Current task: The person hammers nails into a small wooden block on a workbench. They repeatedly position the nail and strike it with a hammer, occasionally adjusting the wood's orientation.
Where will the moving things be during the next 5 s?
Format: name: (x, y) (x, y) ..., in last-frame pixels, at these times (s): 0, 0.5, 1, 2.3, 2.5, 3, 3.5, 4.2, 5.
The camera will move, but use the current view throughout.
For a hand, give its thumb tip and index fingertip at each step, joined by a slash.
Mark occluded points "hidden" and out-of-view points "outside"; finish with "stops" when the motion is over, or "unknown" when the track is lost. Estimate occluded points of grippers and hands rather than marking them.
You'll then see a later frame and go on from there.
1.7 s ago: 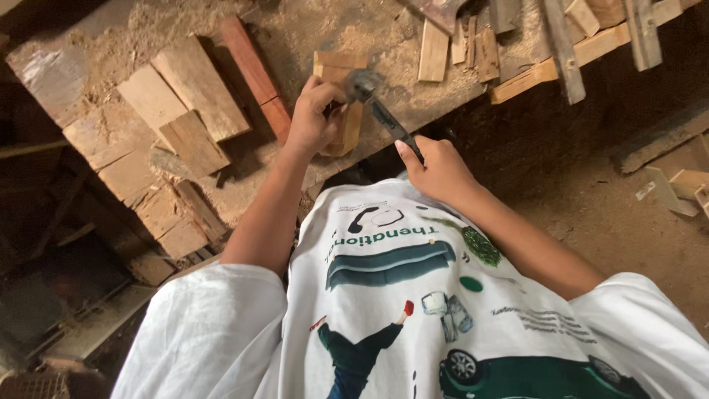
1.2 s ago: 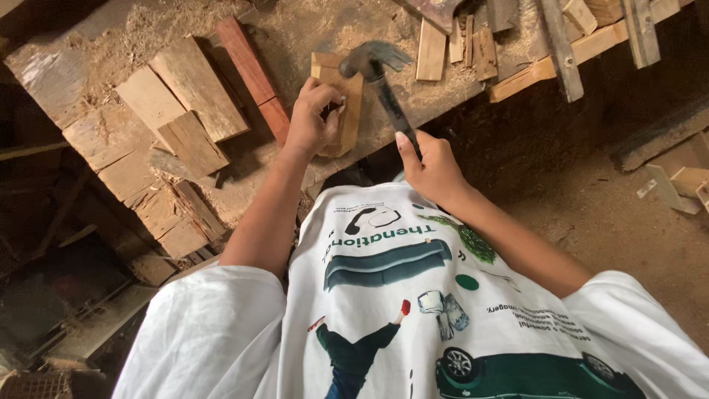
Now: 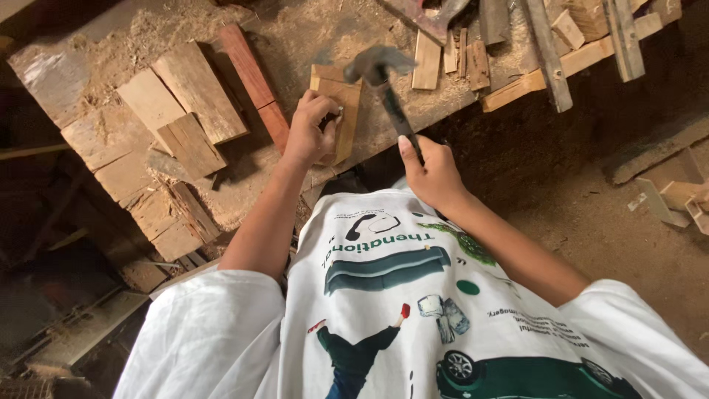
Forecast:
claw hammer: (392, 104) (398, 102) (387, 47) (391, 25) (385, 10) outside outside (366, 36) (382, 50)
yellowish tapered wooden block: (340, 111) (325, 103) (318, 42) (320, 31) (316, 28) (316, 29) (312, 30) (307, 29) (313, 28)
left hand: (329, 124)/(332, 115) (344, 144)/(300, 111) (320, 83)/(273, 54) (315, 82)/(277, 58) (313, 81)/(277, 60) (315, 82)/(276, 61) (314, 82)/(277, 61) (313, 82)/(274, 62) (329, 65)/(278, 30)
right hand: (401, 142)/(410, 161) (402, 135)/(403, 147) (394, 75)/(392, 72) (390, 61)/(383, 55) (388, 44)/(388, 51) (414, 37)/(417, 59) (406, 51)/(411, 73) (370, 69)/(373, 87) (389, 60)/(386, 84)

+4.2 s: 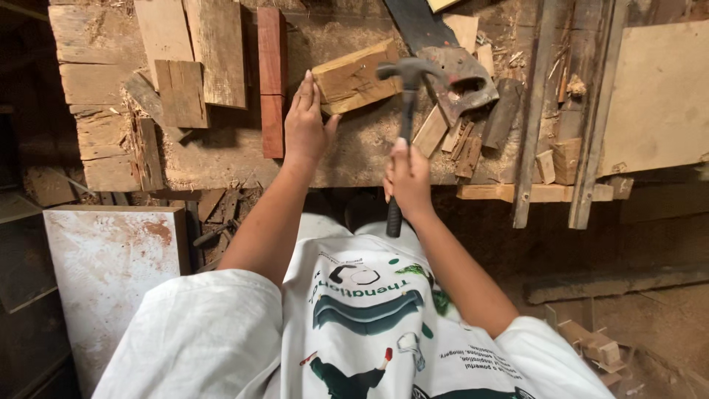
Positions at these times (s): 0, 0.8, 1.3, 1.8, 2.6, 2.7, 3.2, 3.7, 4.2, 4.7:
claw hammer: (405, 120) (409, 133) (406, 136) (404, 131) (427, 127) (420, 129) (402, 127) (430, 128) (418, 121) (397, 130)
yellowish tapered wooden block: (356, 76) (362, 83) (362, 87) (363, 83) (367, 86) (365, 85) (358, 90) (358, 90) (356, 87) (352, 88)
left hand: (336, 117)/(312, 83) (358, 114)/(333, 64) (355, 94)/(336, 66) (359, 97)/(341, 66) (356, 97)/(340, 68) (344, 94)/(337, 68) (323, 84)/(316, 72) (320, 83)/(312, 74) (319, 79)/(313, 69) (320, 69)/(312, 68)
right hand: (395, 145)/(390, 160) (410, 143)/(398, 159) (407, 149)/(398, 165) (406, 146)/(396, 163) (425, 147)/(415, 161) (416, 150)/(411, 169) (395, 155)/(394, 168) (411, 154)/(402, 169) (420, 137)/(408, 157) (399, 141)/(392, 162)

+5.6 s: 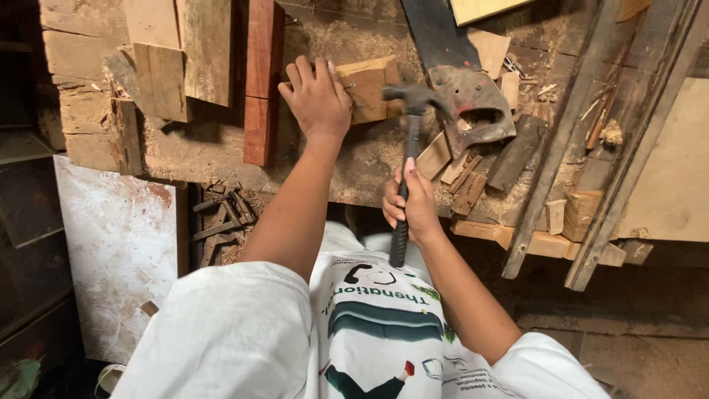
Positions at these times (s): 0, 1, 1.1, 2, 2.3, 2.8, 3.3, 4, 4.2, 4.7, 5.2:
claw hammer: (412, 144) (478, 188) (480, 185) (426, 171) (419, 167) (437, 163) (433, 160) (461, 165) (422, 154) (461, 167) (397, 167)
long reddish wooden bar: (261, 83) (208, 107) (221, 92) (295, 82) (302, 91) (312, 109) (318, 94) (321, 100) (296, 99) (310, 97) (313, 92)
left hand: (328, 68)/(321, 67) (262, 136)/(247, 94) (281, 104)/(258, 68) (338, 90)/(322, 84) (344, 102)/(325, 91) (351, 108)/(323, 97) (359, 101)/(342, 90) (361, 110)/(335, 94) (351, 102)/(321, 90) (351, 103)/(326, 88) (352, 100)/(318, 86)
right hand: (411, 162)/(398, 181) (480, 206)/(463, 224) (478, 207)/(462, 226) (424, 184)/(419, 205) (417, 181)/(408, 199) (422, 182)/(415, 192) (425, 181)/(417, 200) (430, 191)/(421, 196) (407, 182)/(409, 203) (428, 194)/(415, 203) (385, 186)/(387, 206)

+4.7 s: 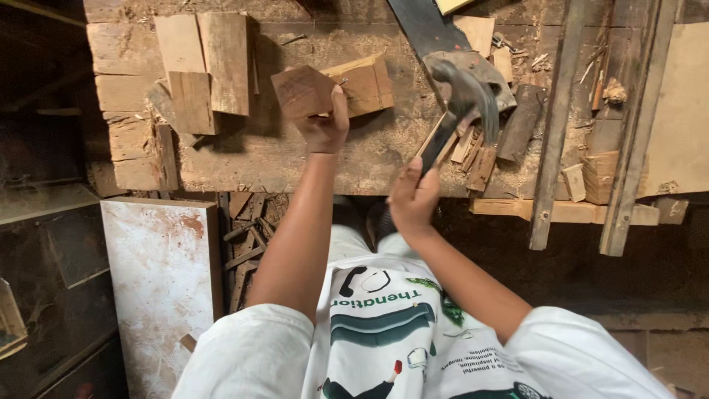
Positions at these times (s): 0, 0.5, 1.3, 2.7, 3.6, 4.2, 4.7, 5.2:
claw hammer: (441, 133) (382, 143) (389, 156) (448, 166) (474, 197) (457, 222) (448, 206) (436, 202)
long reddish wooden bar: (304, 94) (305, 89) (303, 125) (291, 71) (290, 109) stops
left hand: (338, 93)/(315, 84) (337, 89)/(307, 82) (338, 110)/(325, 102) (302, 108)/(282, 96) (392, 129)/(393, 131) (426, 168)/(405, 174) (426, 161)/(410, 169) (419, 168)/(418, 155)
right hand: (412, 162)/(402, 174) (373, 162)/(378, 182) (387, 172)/(381, 192) (441, 185)/(444, 202) (461, 217)/(459, 234) (447, 243)/(447, 260) (436, 229)/(438, 243) (424, 226)/(429, 237)

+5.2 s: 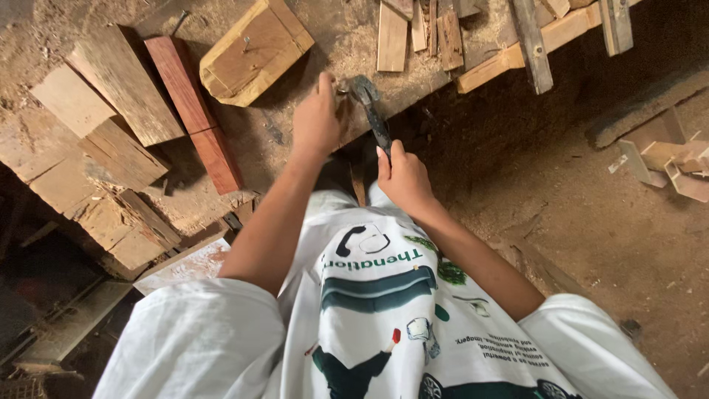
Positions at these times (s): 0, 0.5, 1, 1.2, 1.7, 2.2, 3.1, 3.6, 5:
claw hammer: (377, 122) (374, 120) (379, 126) (380, 115) (379, 118) (374, 122) (378, 118) (392, 126) (434, 106)
metal nail: (341, 92) (339, 96) (344, 93) (345, 92) (343, 90) (342, 97) (338, 95) hidden (405, 73)
left hand: (340, 99)/(331, 86) (336, 98)/(326, 92) (333, 100)/(328, 95) (332, 101)/(327, 96) (335, 96)/(330, 93) (336, 102)/(329, 95) (330, 104)/(319, 93) (344, 96)/(337, 89) (405, 70)/(398, 68)
right hand: (379, 153)/(392, 160) (375, 147)/(390, 158) (376, 149)/(388, 155) (379, 146)/(391, 155) (380, 150)/(392, 161) (373, 151)/(387, 160) (379, 152)/(390, 163) (390, 156)/(402, 170) (427, 134)/(437, 145)

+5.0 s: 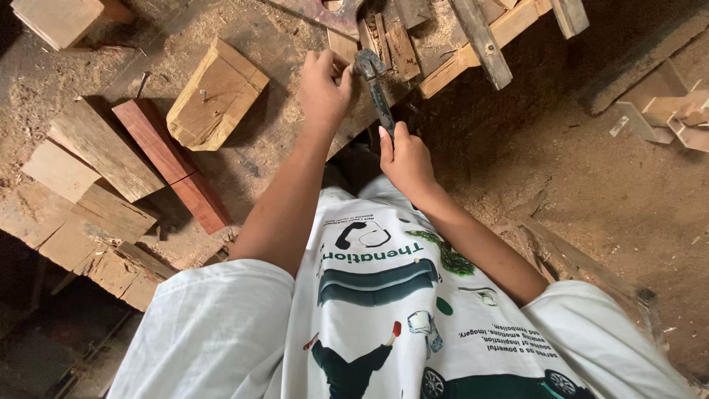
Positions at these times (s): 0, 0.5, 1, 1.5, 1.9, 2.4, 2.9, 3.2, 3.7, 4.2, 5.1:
claw hammer: (381, 102) (381, 103) (391, 94) (396, 93) (383, 95) (398, 96) (379, 91) (383, 86) (386, 101) (394, 96) (397, 102)
metal nail: (348, 73) (341, 72) (349, 59) (359, 67) (358, 63) (360, 64) (353, 64) (357, 63) (360, 65) stops
right hand: (379, 131)/(393, 141) (381, 135)/(394, 144) (383, 126)/(391, 138) (385, 121)/(394, 137) (378, 128)/(387, 141) (386, 118)/(393, 130) (374, 126)/(386, 139) (378, 122)/(390, 136) (379, 128)/(389, 141) (383, 120)/(392, 131) (388, 120)/(397, 127)

